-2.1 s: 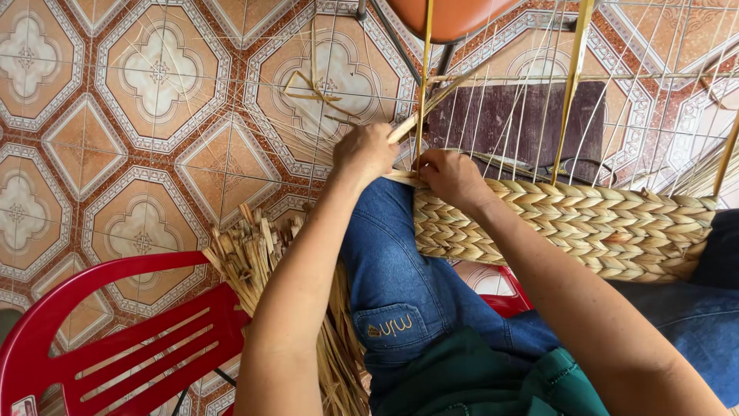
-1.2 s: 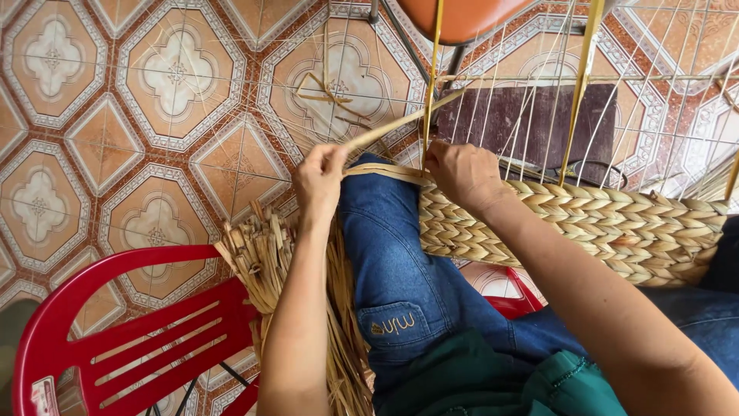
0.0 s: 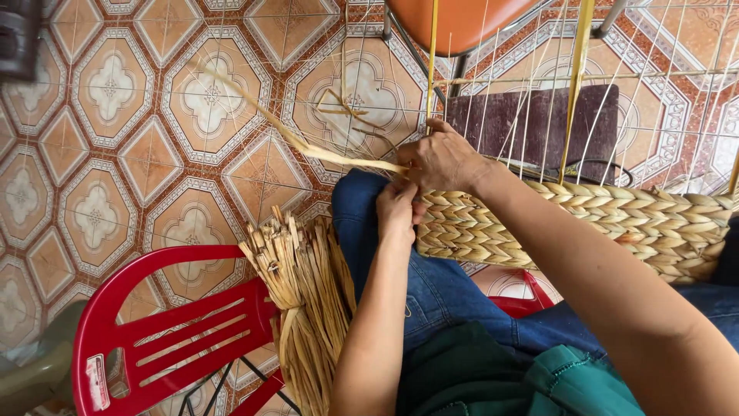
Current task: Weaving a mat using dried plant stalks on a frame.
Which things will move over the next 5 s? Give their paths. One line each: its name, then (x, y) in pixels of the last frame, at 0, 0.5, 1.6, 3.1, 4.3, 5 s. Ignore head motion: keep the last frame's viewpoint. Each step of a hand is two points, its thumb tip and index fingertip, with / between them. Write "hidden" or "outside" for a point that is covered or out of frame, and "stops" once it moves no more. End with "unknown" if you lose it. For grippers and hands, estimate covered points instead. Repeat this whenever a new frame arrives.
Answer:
woven mat on wire frame: (574, 220) (575, 223) (575, 217) (577, 221) (559, 227) (560, 226)
long dried stalk: (306, 148) (380, 175) (573, 112) (472, 166) (573, 243) (575, 257)
short dried stalk: (404, 181) (442, 145) (434, 198) hidden hidden hidden
left hand: (412, 181)/(412, 182) (418, 183)/(423, 187) (430, 171)/(433, 166) (453, 175)/(454, 172) (319, 241)/(318, 241) (318, 252)/(313, 250)
right hand: (412, 177)/(405, 170) (433, 172)/(433, 162) (451, 153)/(447, 153) (482, 164)/(478, 147) (484, 176)/(489, 175) (485, 179)/(488, 176)

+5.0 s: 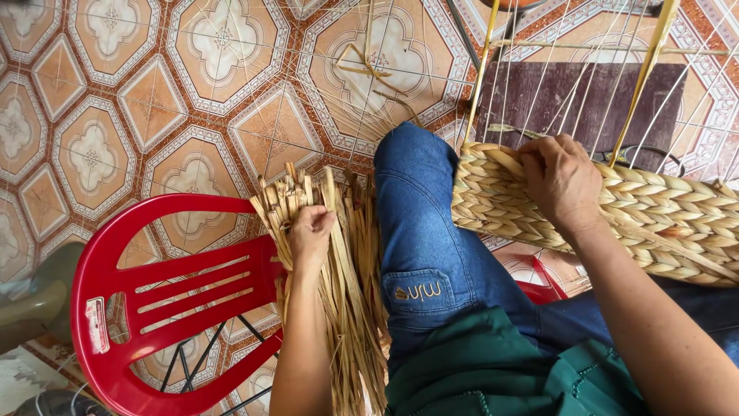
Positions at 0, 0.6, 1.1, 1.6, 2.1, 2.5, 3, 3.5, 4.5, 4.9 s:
woven mat on wire frame: (603, 210) (620, 209) (615, 203) (610, 204) (614, 204) (614, 209) stops
long dried stalk: (647, 236) (660, 219) (660, 219) (660, 219) (660, 219) (542, 136) (561, 127) (727, 49) (705, 196) (695, 176)
long dried stalk: (331, 220) (370, 181) (682, 121) (724, 189) (674, 176) (690, 189) (708, 195) (715, 244) (711, 265) (720, 242)
left hand: (334, 217)/(329, 214) (368, 188)/(377, 181) (473, 136)/(474, 129) (494, 139)/(493, 132) (491, 149)/(492, 139) (504, 135)/(495, 127) (512, 148)/(518, 146) (502, 139)/(506, 135) (523, 125)/(515, 119) (513, 128)/(512, 119)
right hand: (525, 155)/(528, 152) (508, 169)/(513, 142) outside (570, 147)/(568, 135) (497, 144)/(507, 134) (518, 180)/(535, 161) (539, 170)/(539, 150) (542, 115)/(536, 116) (522, 173)/(533, 150) (528, 156)/(532, 144)

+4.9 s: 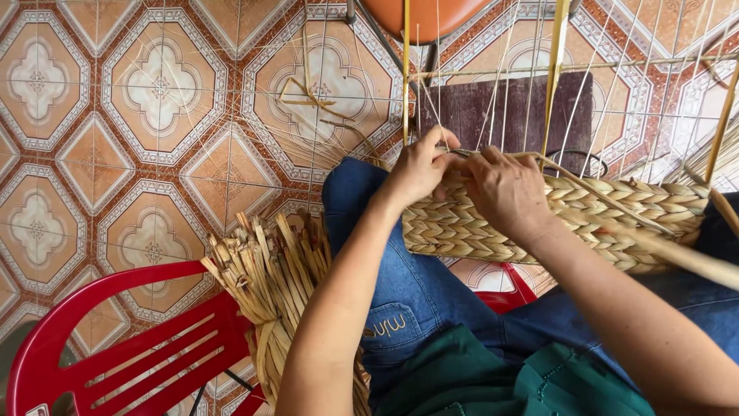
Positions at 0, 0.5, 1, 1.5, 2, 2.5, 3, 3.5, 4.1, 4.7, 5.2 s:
woven mat on wire frame: (557, 216) (556, 215) (547, 220) (548, 218) (548, 218) (548, 217) (549, 219) (548, 220) (546, 220) stops
long dried stalk: (600, 196) (634, 196) (546, 255) (546, 255) (501, 171) (488, 175) (519, 188) (520, 176) (590, 102) (528, 187) (535, 178)
long dried stalk: (647, 242) (594, 77) (581, 128) (647, 197) (646, 177) (653, 209) (671, 194) (658, 172) (541, 83) (684, 194) (669, 189)
left hand: (448, 152)/(446, 143) (464, 166)/(458, 168) (456, 170)/(466, 167) (463, 155)/(460, 149) (482, 180)/(484, 174) (472, 158)/(476, 159) (474, 159)/(477, 159) (493, 179)/(494, 172) (481, 160)/(482, 158) (495, 156)/(499, 162) (513, 184)/(519, 172)
right hand: (466, 179)/(468, 166) (483, 165)/(484, 160) (524, 145)/(507, 153) (516, 190)/(546, 189) (515, 170)/(505, 164) (502, 155)/(499, 161) (535, 181)/(552, 172) (536, 175)/(540, 170) (543, 135)/(536, 138) (543, 189)/(568, 188) (534, 186)/(541, 179)

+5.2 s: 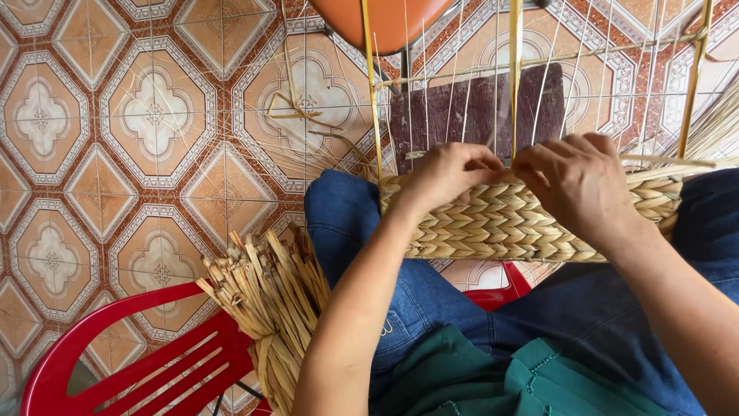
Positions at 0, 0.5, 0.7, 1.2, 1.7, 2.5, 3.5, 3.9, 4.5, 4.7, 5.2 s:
long dried stalk: (514, 173) (507, 118) (541, 104) (520, 185) (544, 200) (544, 200) (544, 200) (539, 203) (535, 115) (537, 132) (543, 168)
long dried stalk: (652, 173) (646, 189) (648, 181) (673, 178) (684, 123) (489, 44) (538, 116) (649, 173) (590, 218) stops
left hand: (497, 179)/(503, 166) (479, 159)/(478, 159) (485, 165)/(484, 164) (486, 156)/(488, 150) (512, 178)/(509, 171) (493, 155)/(501, 153) (482, 147)/(480, 145) (490, 183)/(515, 153) (510, 161)/(509, 159) (518, 149)/(517, 148) (521, 153)/(529, 150)
right hand: (516, 181)/(524, 173) (505, 144)/(503, 146) (499, 164)/(502, 155) (539, 178)/(562, 174) (543, 159)/(548, 143) (525, 127)/(526, 94) (622, 173)/(610, 175) (589, 217)/(570, 209) (526, 157)/(523, 146) (538, 165)/(535, 162) (562, 173)/(591, 169)

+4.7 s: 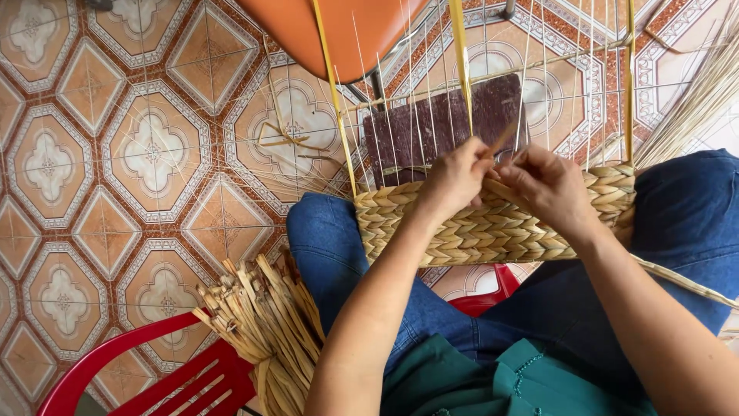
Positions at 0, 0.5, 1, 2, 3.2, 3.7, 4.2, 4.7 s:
woven mat on wire frame: (497, 214) (496, 215) (505, 201) (501, 202) (493, 210) stops
long dried stalk: (502, 141) (516, 174) (539, 159) (537, 160) (551, 171) hidden hidden hidden
long dried stalk: (676, 277) (676, 277) (676, 277) (676, 277) (676, 277) (676, 277) (519, 192) (587, 87)
long dried stalk: hidden hidden hidden (269, 289) (528, 170) (656, 182) (655, 170) (666, 159)
left hand: (487, 158)/(487, 157) (490, 162)/(498, 158) (275, 271)/(275, 265) (286, 296)/(287, 301) (487, 169)/(480, 161) (484, 182)/(479, 178) (487, 162)/(481, 155) (493, 162)/(489, 164)
right hand: (503, 173)/(502, 170) (532, 177)/(562, 170) (572, 163)/(585, 172) (568, 164)/(576, 169) unknown

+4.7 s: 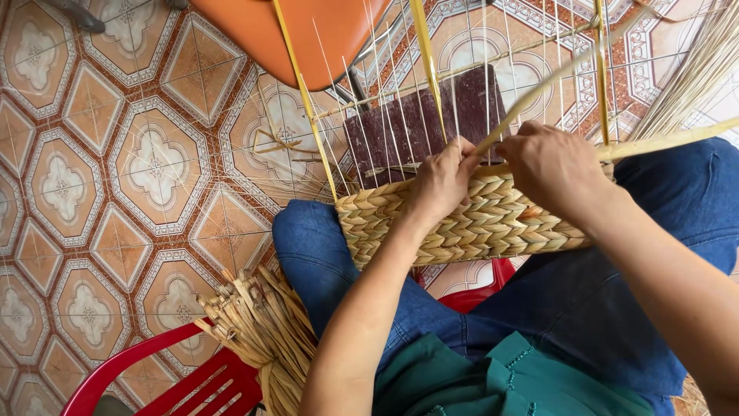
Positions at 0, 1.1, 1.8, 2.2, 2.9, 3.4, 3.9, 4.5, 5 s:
woven mat on wire frame: (478, 208) (474, 213) (475, 213) (472, 210) (470, 217) stops
long dried stalk: (554, 79) (681, 154) (603, 97) (545, 88) (518, 176) (522, 179) (522, 175) (548, 184) (549, 184)
long dried stalk: (647, 146) (669, 127) (660, 139) (662, 140) (688, 143) (685, 144) (556, 75) (663, 113) (709, 151)
left hand: (474, 158)/(472, 160) (459, 151)/(458, 144) (493, 157)/(485, 159) (486, 165)/(484, 160) (505, 163)/(507, 157) (495, 153)/(491, 146) (499, 157)/(494, 160) (501, 163)/(505, 163) (495, 143)/(496, 138)
right hand: (497, 149)/(497, 142) (528, 180)/(540, 155) (521, 162)/(520, 148) (508, 154)/(511, 147) (524, 167)/(540, 147) (545, 191)/(550, 171) (525, 150)/(526, 143) (539, 154)/(538, 134) (566, 164)/(581, 148)

